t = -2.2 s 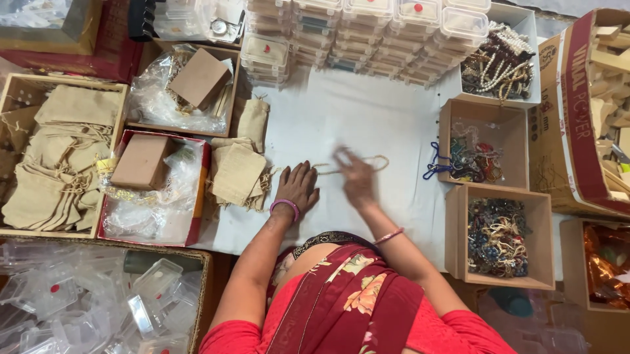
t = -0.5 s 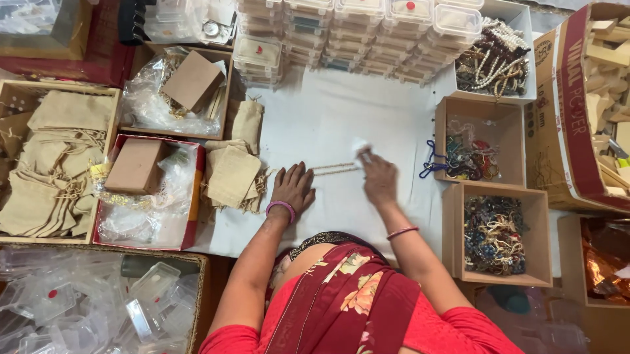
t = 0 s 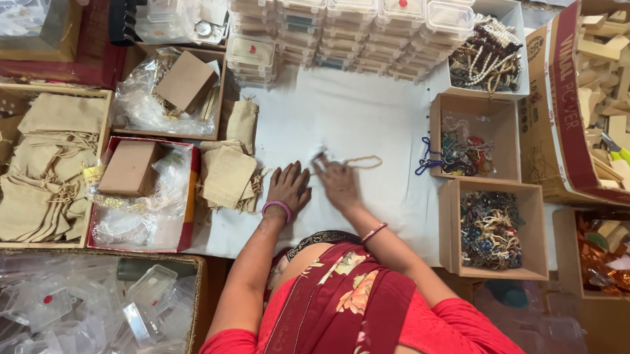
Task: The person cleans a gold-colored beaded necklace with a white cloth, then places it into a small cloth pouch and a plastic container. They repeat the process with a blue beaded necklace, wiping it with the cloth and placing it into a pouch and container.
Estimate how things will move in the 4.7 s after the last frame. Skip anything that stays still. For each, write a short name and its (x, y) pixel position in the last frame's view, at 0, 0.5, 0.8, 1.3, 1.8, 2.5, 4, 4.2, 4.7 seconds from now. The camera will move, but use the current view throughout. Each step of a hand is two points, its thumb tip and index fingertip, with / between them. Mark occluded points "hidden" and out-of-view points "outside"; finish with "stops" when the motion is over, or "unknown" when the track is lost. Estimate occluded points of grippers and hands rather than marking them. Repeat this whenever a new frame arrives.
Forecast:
gold beaded necklace: (350, 162) (335, 169) (339, 172) (346, 176) (340, 170) (331, 174) (334, 171) (357, 169) (331, 171)
white cloth: (323, 155) (403, 141) (408, 153) (408, 153) (409, 149) (369, 160) (388, 153) (321, 164) (365, 151)
left hand: (309, 191)/(305, 170) (312, 186)/(306, 170) (311, 176)/(306, 170) (307, 175)/(309, 172) (312, 187)/(311, 178) (308, 188)/(307, 180) stops
right hand: (331, 176)/(314, 161) (395, 162)/(392, 148) (377, 171)/(373, 161) (383, 169)/(383, 165) (394, 172)/(390, 158) (375, 180)/(361, 170) (388, 176)/(380, 158) (334, 181)/(319, 167) (370, 171)/(358, 158)

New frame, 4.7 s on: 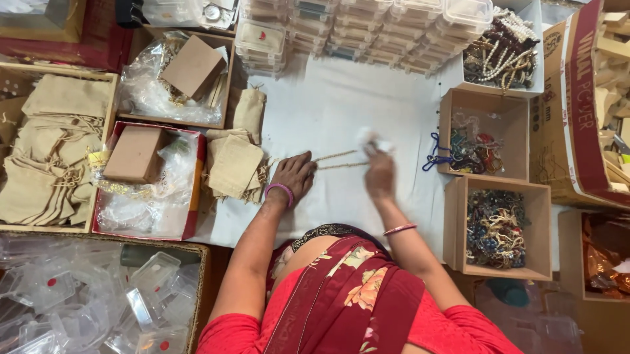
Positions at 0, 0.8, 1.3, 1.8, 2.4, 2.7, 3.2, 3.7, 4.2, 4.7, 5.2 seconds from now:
gold beaded necklace: (338, 160) (367, 155) (336, 162) (342, 161) (343, 160) (358, 158) (338, 162) (339, 163) (332, 162) (343, 163) (340, 165)
white cloth: (372, 142) (333, 149) (358, 143) (396, 140) (396, 141) (324, 152) (375, 136) (387, 141) (356, 148) (410, 149) (408, 144)
left hand: (311, 177)/(313, 163) (310, 179)/(315, 164) (311, 179)/(315, 164) (311, 177)/(312, 166) (311, 178)/(311, 166) (309, 178)/(306, 168) (311, 178)/(311, 165) (312, 178)/(311, 166) (312, 177)/(309, 166) (312, 174)/(310, 166) (311, 162)/(308, 157)
right hand: (376, 162)/(365, 148) (339, 167)/(325, 156) (362, 165)/(349, 145) (393, 158)/(385, 145) (399, 164)/(392, 147) (337, 173)/(320, 160) (381, 157)/(372, 144) (391, 156)/(376, 145) (364, 172)/(349, 155) (387, 172)/(377, 160) (391, 160)/(395, 146)

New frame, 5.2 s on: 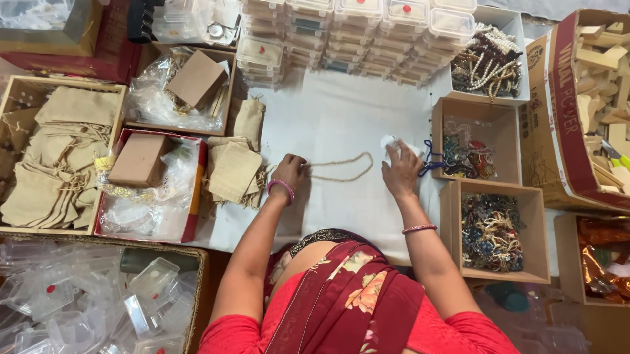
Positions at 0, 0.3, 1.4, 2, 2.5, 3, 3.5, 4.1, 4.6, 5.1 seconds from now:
gold beaded necklace: (334, 170) (329, 168) (328, 160) (333, 167) (329, 158) (330, 152) (333, 156) (338, 165) stops
white cloth: (399, 148) (359, 142) (367, 141) (401, 159) stops
left hand: (306, 167)/(303, 163) (303, 175)/(303, 169) (304, 170)/(302, 168) (329, 164)/(321, 161) (326, 138)/(339, 141) (326, 137)/(338, 152) (324, 139)/(336, 156) (339, 172)/(338, 171) (340, 170)/(341, 174) (333, 162)/(336, 167)
right hand: (383, 164)/(386, 150) (361, 155)/(354, 145) (350, 171)/(354, 148) (344, 169)/(342, 150) (331, 182)/(331, 177) (340, 158)/(333, 167) (346, 157)/(343, 158) (344, 168)/(341, 160) (345, 166)/(341, 161) (339, 170)/(335, 158)

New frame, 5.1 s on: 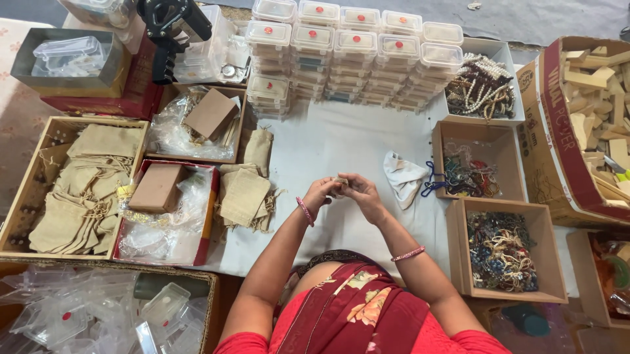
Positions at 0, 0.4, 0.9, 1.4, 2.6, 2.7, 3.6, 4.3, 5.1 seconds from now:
gold beaded necklace: (342, 186) (340, 184) (352, 188) (347, 193) (352, 185) (352, 185) (354, 190) hidden hidden
left hand: (338, 181)/(341, 186) (341, 181)/(344, 186) (350, 198)/(350, 189) (339, 188)/(343, 179) (350, 194)/(346, 187) (351, 196)/(349, 189) (350, 198)/(347, 193) (352, 205)/(357, 197) (353, 204)/(358, 182)
right hand: (344, 187)/(339, 176) (345, 184)/(343, 176) (359, 179)/(346, 178) (356, 182)/(345, 181) (353, 184)/(344, 176) (355, 183)/(344, 175) (362, 179)/(348, 176) (355, 178)/(336, 195) (356, 179)/(337, 180)

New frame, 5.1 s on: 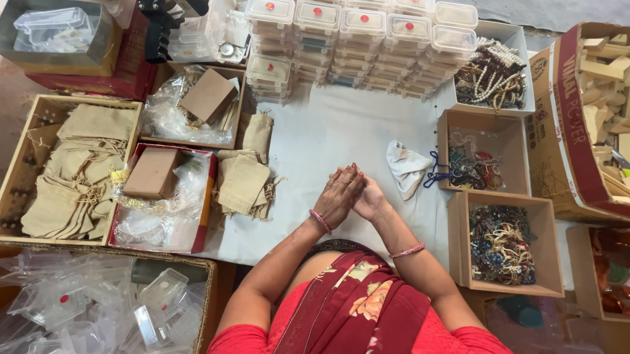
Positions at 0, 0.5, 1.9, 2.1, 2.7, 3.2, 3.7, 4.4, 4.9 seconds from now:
gold beaded necklace: hidden (360, 180) (365, 184) (365, 185) (339, 196) (348, 200) (342, 199) (347, 201) (351, 203)
small clear plastic bag: hidden hidden hidden hidden (321, 182) (339, 190) (336, 190) (341, 188) (344, 195)
left hand: (355, 195)/(360, 173) (321, 181)/(312, 158) (121, 223)/(90, 226) (104, 222)/(89, 215) (316, 183)/(315, 175) (338, 197)/(337, 184) (330, 183)/(330, 171) (337, 191)/(337, 187) (344, 233)/(351, 180)
right hand: (358, 168)/(338, 169) (367, 169)/(355, 168) (372, 174)/(362, 171) (371, 176)/(362, 172) (356, 173)/(335, 182) (346, 183)/(343, 181) (342, 186)/(339, 185) (345, 187)/(342, 189) (346, 190)/(343, 190)

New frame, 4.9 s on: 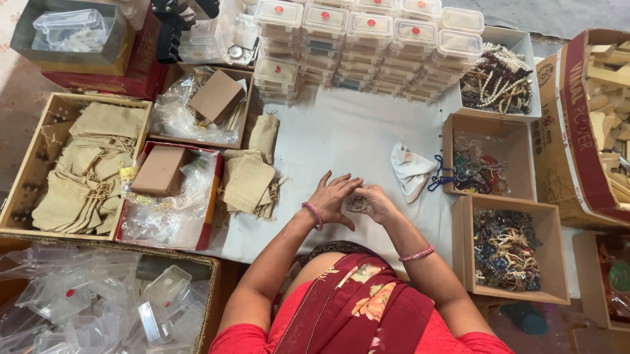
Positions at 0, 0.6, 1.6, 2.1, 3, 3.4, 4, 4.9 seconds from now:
gold beaded necklace: (358, 204) (361, 202) (347, 184) (344, 184) (343, 185) (341, 188) hidden hidden
white cloth: (411, 169) (411, 169) (411, 169) (411, 169) (411, 169) (411, 169) (411, 169) (338, 183)
small clear plastic bag: (352, 195) (349, 196) (344, 193) (342, 189) (340, 191) (340, 193) (345, 184) hidden
left hand: (352, 231)/(360, 180) (355, 214)/(347, 184) (358, 202)/(343, 177) (350, 190)/(339, 172) (349, 189)/(341, 172) (348, 190)/(343, 171) (364, 207)/(331, 155) (326, 179)/(331, 189)
right hand: (354, 191)/(350, 190) (356, 189)/(353, 189) (341, 188)/(346, 178) (339, 184)/(342, 177) (342, 187)/(344, 175) (341, 187)/(343, 181) (350, 186)/(350, 182) (352, 200)/(335, 190)

